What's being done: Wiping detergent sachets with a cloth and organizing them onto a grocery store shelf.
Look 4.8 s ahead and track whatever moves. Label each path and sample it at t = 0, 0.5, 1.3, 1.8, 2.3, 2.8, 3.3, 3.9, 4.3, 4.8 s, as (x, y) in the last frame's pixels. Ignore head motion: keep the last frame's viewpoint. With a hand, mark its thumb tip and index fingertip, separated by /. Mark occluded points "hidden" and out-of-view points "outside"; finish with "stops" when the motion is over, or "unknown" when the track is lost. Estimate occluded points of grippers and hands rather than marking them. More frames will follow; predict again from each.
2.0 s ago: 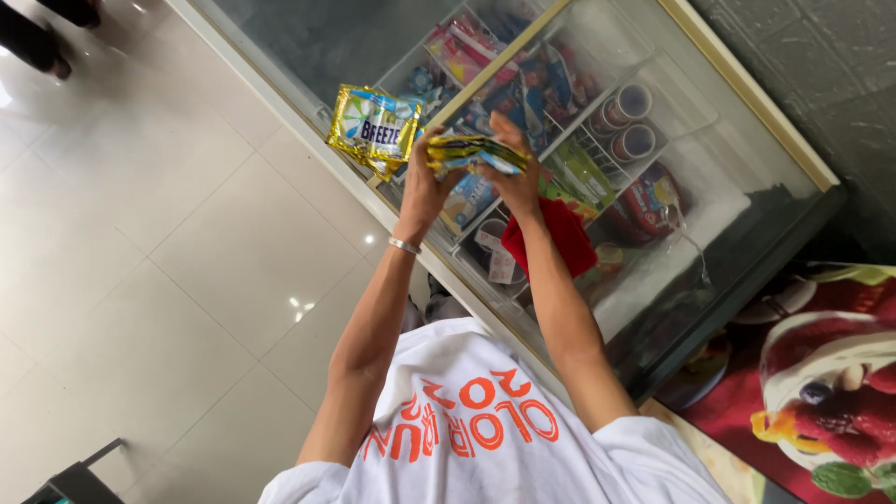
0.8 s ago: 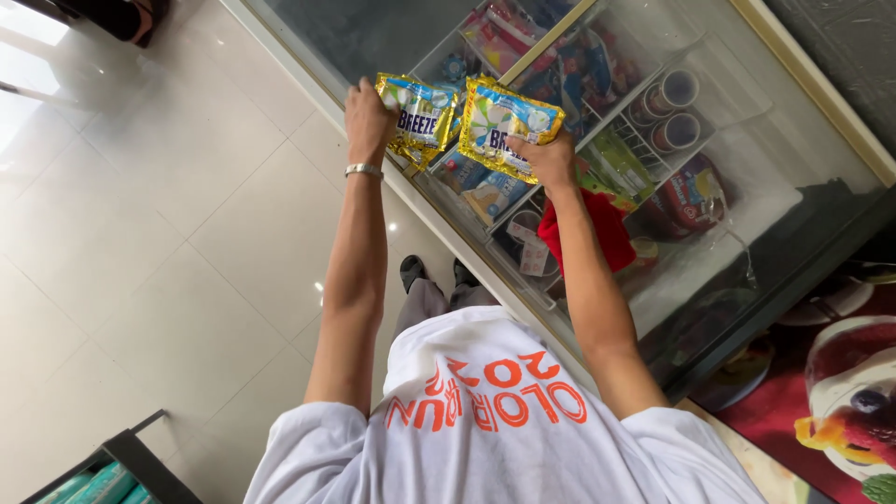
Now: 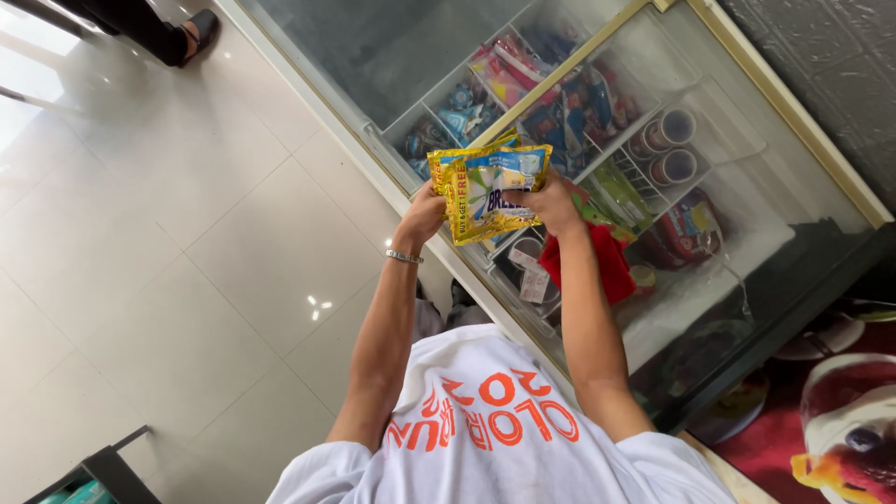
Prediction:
stack of yellow Breeze sachets: (491, 193) (492, 186) (503, 184) (509, 190) (505, 191) (506, 185) (520, 185) (501, 172) (388, 229) (273, 493)
left hand: (462, 200)/(462, 183) (473, 214)/(457, 164) (504, 208)/(477, 167) (500, 215)/(481, 166) (490, 218)/(477, 162) (499, 209)/(462, 155) (513, 205)/(480, 160) (501, 201)/(464, 161) (400, 242)/(362, 228) (273, 502)/outside
right hand: (495, 203)/(509, 170) (489, 200)/(502, 172) (496, 210)/(510, 172) (500, 214)/(516, 180) (501, 216)/(516, 166) (518, 192)/(547, 166) (512, 197)/(539, 162) (493, 179)/(514, 151) (383, 223)/(394, 205) (262, 500)/(262, 470)

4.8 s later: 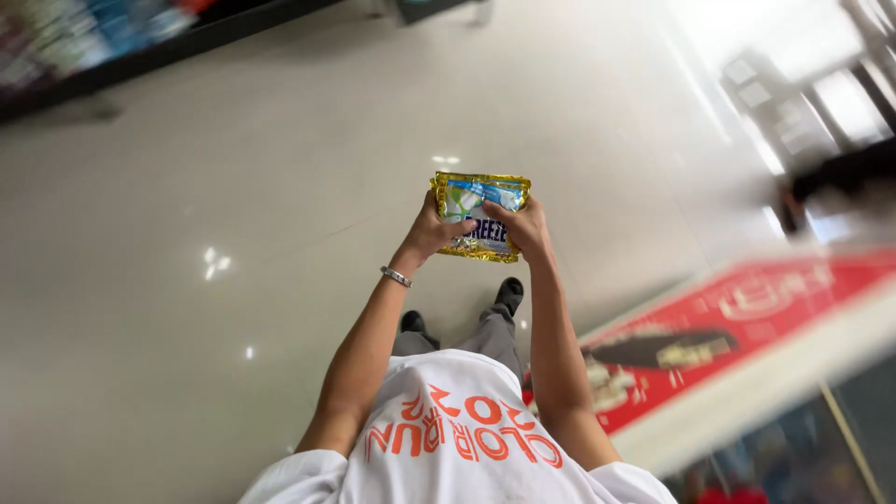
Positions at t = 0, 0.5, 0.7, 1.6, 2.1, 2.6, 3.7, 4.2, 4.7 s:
stack of yellow Breeze sachets: (480, 216) (241, 276) (173, 276) outside outside outside outside outside outside
left hand: (485, 222)/(458, 194) (211, 289)/(182, 283) (133, 293)/(98, 285) outside outside outside outside outside outside
right hand: (477, 206)/(495, 205) (213, 273)/(235, 255) (146, 292)/(167, 246) outside outside outside outside outside outside

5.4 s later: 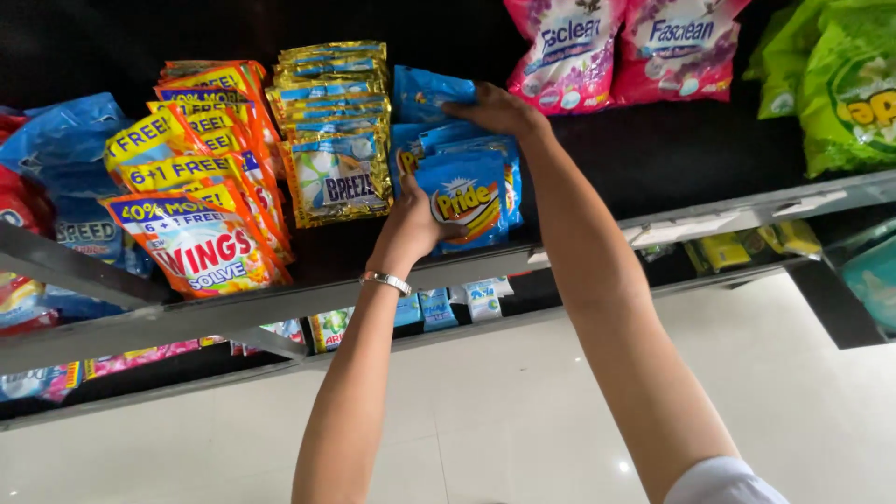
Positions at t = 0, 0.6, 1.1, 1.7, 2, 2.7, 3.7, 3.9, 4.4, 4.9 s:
stack of blue Pride sachets: (459, 168) (492, 293) (658, 492) outside outside hidden hidden hidden hidden hidden
left hand: (464, 231)/(416, 184) (484, 275)/(425, 188) (531, 286)/(487, 196) outside outside outside unknown
right hand: (448, 108)/(463, 88) (538, 264)/(524, 201) (547, 301)/(558, 227) outside outside outside unknown

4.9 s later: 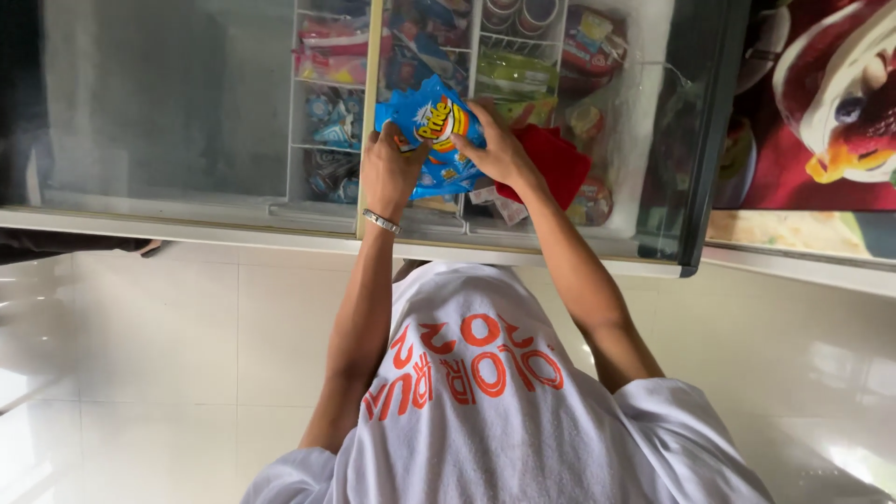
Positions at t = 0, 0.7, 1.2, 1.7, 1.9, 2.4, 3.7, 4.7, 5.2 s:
red cloth: (549, 164) (529, 147) (537, 170) (440, 266) (460, 287) (417, 282) (406, 283) (633, 116) (667, 123)
stack of blue Pride sachets: (433, 137) (492, 119) stops
blue Pride sachet: hidden (392, 108) (435, 187) (468, 278) (409, 207) (406, 248) (389, 194) (368, 157) (362, 158)
blue Pride sachet: hidden hidden hidden hidden hidden hidden hidden (586, 90) (596, 70)
left hand: (433, 142)/(402, 145) (388, 133)/(388, 140) (416, 226)/(437, 204) (411, 287)/(429, 238) (400, 304)/(400, 250) (385, 313)/(404, 267) (365, 287)/(384, 254) (434, 158)/(419, 135) (584, 73)/(554, 43)
right hand: (445, 137)/(464, 99) (512, 165)/(512, 134) (562, 206)/(563, 156) (446, 302)/(419, 285) (466, 334)/(440, 311) (433, 303)/(414, 281) (422, 318)/(401, 284) (695, 111)/(659, 95) (715, 120)/(684, 108)

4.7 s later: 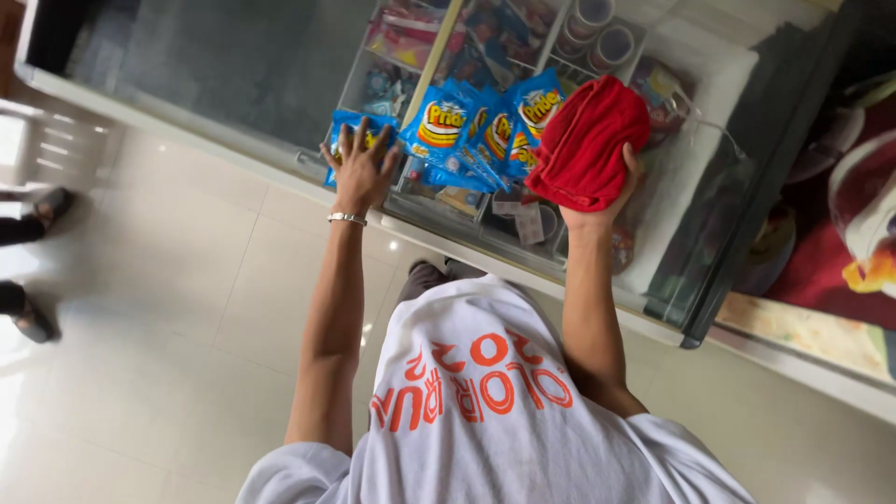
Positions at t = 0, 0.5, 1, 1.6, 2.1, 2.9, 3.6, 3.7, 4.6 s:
red cloth: (588, 143) (637, 157) (611, 73) (173, 278) (143, 366) (98, 401) (396, 119) (404, 99) (555, 111)
blue Pride sachet: (539, 106) (568, 100) (545, 95) (177, 257) (159, 366) (188, 353) (378, 141) (394, 133) (402, 159)
left hand: (397, 149)/(389, 125) (563, 100)/(539, 68) (539, 115)/(553, 98) (184, 298)/(174, 258) (85, 463)/(106, 424) (35, 449)/(14, 398) (345, 193)/(329, 115) (375, 190)/(344, 110) (473, 151)/(465, 124)
right hand: (634, 142)/(610, 124) (669, 162)/(646, 147) (586, 100)/(621, 48) (199, 307)/(155, 273) (144, 377)/(108, 325) (131, 420)/(94, 404) (421, 110)/(390, 94) (422, 108)/(401, 97) (593, 105)/(568, 98)

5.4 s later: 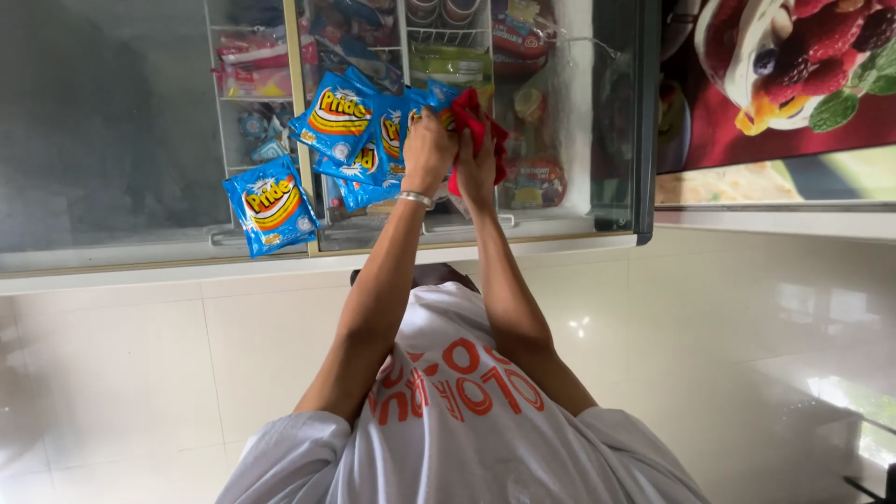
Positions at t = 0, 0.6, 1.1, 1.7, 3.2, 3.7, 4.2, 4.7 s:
red cloth: (477, 137) (220, 186) (97, 312) outside (237, 230) (273, 217) (496, 126) (474, 148)
blue Pride sachet: (431, 112) (325, 207) (211, 256) (96, 381) (241, 185) (245, 181) (264, 200) (264, 200)
left hand: (454, 134)/(429, 115) (218, 220)/(257, 182) (70, 420)/(90, 382) outside (232, 256)/(194, 224) (252, 239)/(240, 200) (420, 128)/(397, 115) (438, 127)/(426, 126)
right hand: (461, 129)/(471, 122) (235, 224)/(202, 179) (83, 273)/(74, 292) outside (251, 219)/(255, 199) (281, 188)/(293, 185) (507, 122)/(531, 116) (484, 146)/(475, 143)

